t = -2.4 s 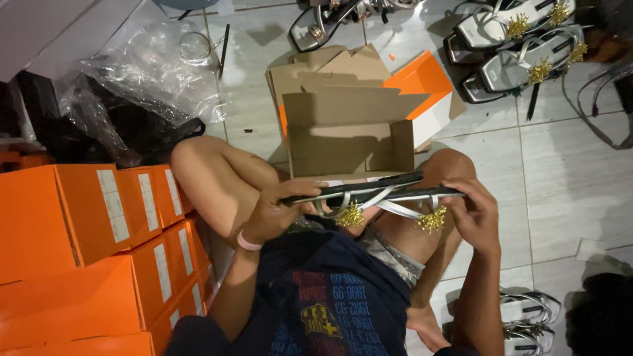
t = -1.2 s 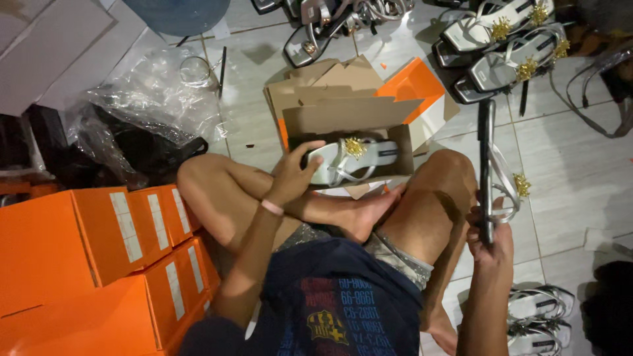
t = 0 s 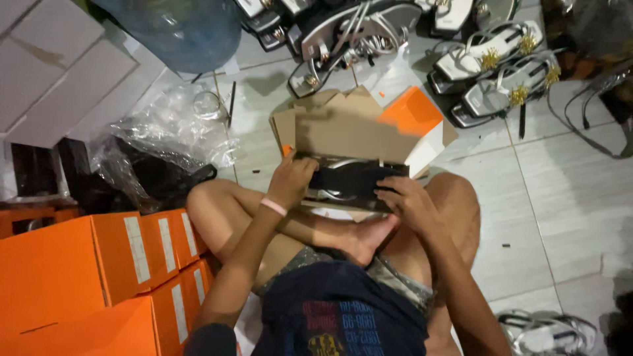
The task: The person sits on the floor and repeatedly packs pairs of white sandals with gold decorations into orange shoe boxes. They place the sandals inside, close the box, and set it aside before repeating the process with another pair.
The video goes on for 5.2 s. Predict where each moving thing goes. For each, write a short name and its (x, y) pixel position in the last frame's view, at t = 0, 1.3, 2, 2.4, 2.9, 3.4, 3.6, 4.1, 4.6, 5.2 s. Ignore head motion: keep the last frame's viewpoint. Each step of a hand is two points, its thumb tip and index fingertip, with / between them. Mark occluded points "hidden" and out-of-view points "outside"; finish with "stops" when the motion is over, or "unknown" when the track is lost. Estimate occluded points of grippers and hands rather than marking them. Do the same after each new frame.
white sandal with gold decorations: (356, 182) (328, 163) (328, 163) (328, 163) (328, 163) hidden hidden hidden hidden hidden
orange shoe box: (352, 170) (350, 163) (348, 159) (340, 159) (338, 165) (348, 161) stops
left hand: (308, 178)/(318, 161) (294, 185)/(294, 154) (320, 185)/(306, 153) (318, 181)/(304, 156) (317, 180)/(292, 155) (329, 188)/(332, 178) (326, 198)/(329, 181) (332, 199)/(337, 189) (341, 194)/(340, 191) (341, 189)/(343, 188)
right hand: (388, 198)/(378, 190) (406, 194)/(412, 155) (383, 183)/(398, 146) (351, 143)/(371, 103) (344, 168)/(332, 134) (371, 191)/(356, 170) (373, 200)/(357, 176) (367, 198)/(356, 184) (360, 200)/(365, 196) (363, 192)/(362, 186)

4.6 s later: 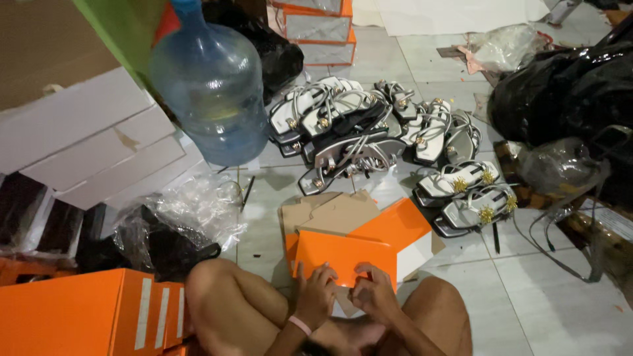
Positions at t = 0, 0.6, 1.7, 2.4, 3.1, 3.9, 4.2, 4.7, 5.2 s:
orange shoe box: (346, 259) (346, 260) (344, 259) (334, 253) outside outside outside stops
orange shoe box: (396, 229) (396, 229) (396, 229) (396, 229) (396, 229) (396, 229) (396, 229) (368, 243) (352, 238)
left hand: (335, 290)/(334, 287) (336, 285)/(337, 284) (336, 287)/(340, 281) (320, 317)/(308, 298) outside outside outside (370, 295)/(392, 284) (345, 308)/(344, 293)
right hand: (352, 298)/(357, 295) (356, 291)/(355, 284) (353, 289)/(351, 283) (339, 282)/(335, 236) (250, 299)/(240, 240) (145, 313)/(132, 257) (275, 288)/(266, 265) (404, 291)/(404, 285) (380, 290)/(384, 273)

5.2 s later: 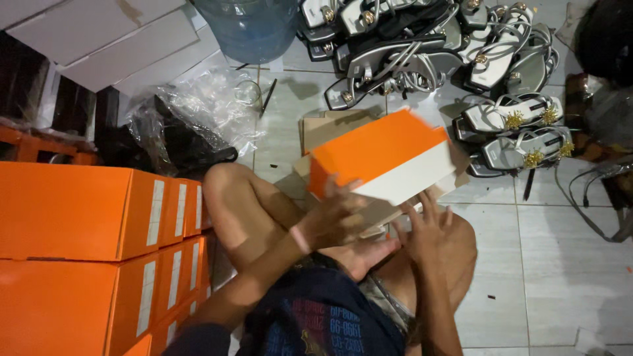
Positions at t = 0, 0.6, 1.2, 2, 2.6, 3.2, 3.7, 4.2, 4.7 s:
orange shoe box: (381, 163) (372, 186) (374, 187) (370, 187) (355, 191) (379, 181) stops
white sandal with dark metallic decorations: hidden hidden hidden hidden hidden outside outside outside (491, 277)
white sandal with dark metallic decorations: hidden hidden hidden outside outside outside outside outside (488, 287)
left hand: (360, 232)/(363, 219) (341, 196)/(341, 169) (338, 186)/(339, 182) (344, 189)/(331, 184) (283, 153)/(269, 137) (308, 140)/(298, 133) (316, 198)/(306, 190) (312, 207)/(306, 198) (410, 246)/(421, 195)
right hand: (399, 220)/(408, 204) (372, 187)/(392, 176) (415, 188)/(432, 184) (401, 183)/(415, 163) (412, 202)/(419, 198) (433, 257)/(460, 256) outside outside (444, 330)/(454, 330)

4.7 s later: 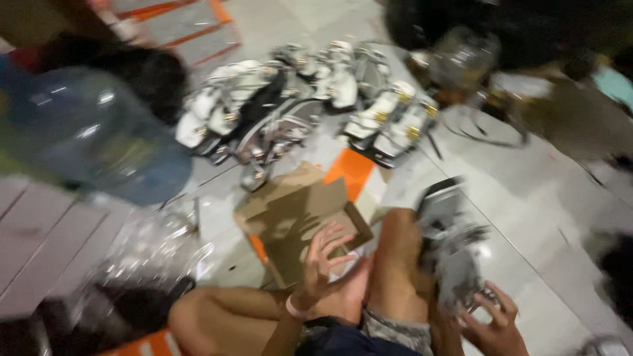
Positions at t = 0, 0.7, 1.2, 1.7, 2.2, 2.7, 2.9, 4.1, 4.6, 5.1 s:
orange shoe box: (312, 225) (312, 225) (312, 225) (312, 225) (312, 225) (312, 225) (316, 231) (300, 225) (302, 226) (297, 233)
white sandal with dark metallic decorations: (448, 242) (307, 283) (319, 271) (318, 237) (328, 232) hidden hidden hidden hidden hidden
white sandal with dark metallic decorations: (455, 252) (369, 273) (395, 267) (449, 235) (372, 249) (326, 235) (330, 236) (306, 230) stops
left hand: (346, 270)/(333, 222) (293, 299)/(293, 264) (299, 278)/(296, 260) (291, 252)/(286, 240) (318, 252)/(317, 239) (300, 262)/(302, 240) (302, 252)/(303, 243) (283, 255)/(267, 255) (287, 255)/(266, 234) (288, 254)/(266, 231)
right hand: (456, 315)/(460, 309) (416, 277)/(412, 249) (438, 257)/(433, 247) (483, 252)/(479, 240) (415, 242)/(411, 230) (359, 230)/(350, 223) (361, 237)/(357, 229) (345, 233)/(337, 202) (329, 237)/(328, 204) (269, 210)/(253, 181)

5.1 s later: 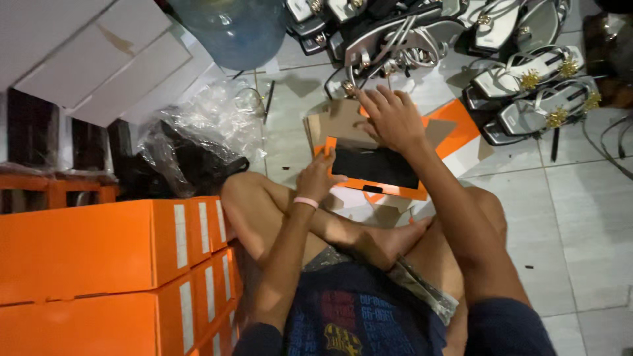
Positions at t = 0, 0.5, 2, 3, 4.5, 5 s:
orange shoe box: (376, 166) (377, 168) (375, 169) (374, 163) outside hidden
left hand: (346, 179)/(334, 147) (344, 193)/(353, 180) (366, 197)/(359, 187) (378, 203)/(380, 200) outside (327, 267)/(313, 251)
right hand: (357, 129)/(355, 89) (389, 198)/(380, 173) (380, 199)/(391, 194) (382, 195)/(381, 166) (159, 200)/(146, 181) (197, 134)/(186, 97)

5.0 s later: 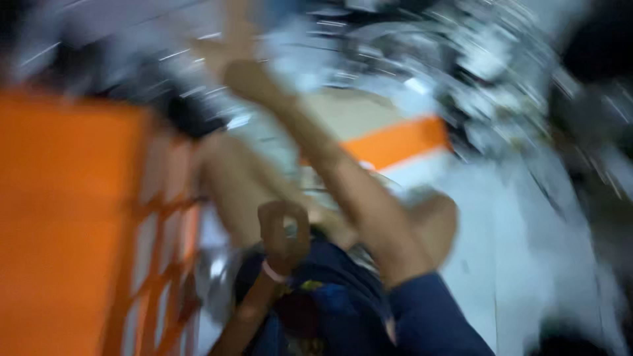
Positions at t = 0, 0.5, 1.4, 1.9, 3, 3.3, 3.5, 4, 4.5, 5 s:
orange shoe box: (386, 146) (377, 153) (361, 159) (369, 160) (370, 158) (369, 159) (365, 163) (352, 143) (346, 143) (346, 143)
left hand: (308, 234)/(300, 215) (379, 197)/(389, 188) (324, 156)/(307, 126) (329, 152)/(334, 131) (348, 157)/(341, 147) (348, 154)/(342, 136) (342, 142)/(334, 135) (323, 100)/(322, 115) (267, 133)/(269, 131) (271, 130)/(272, 131)

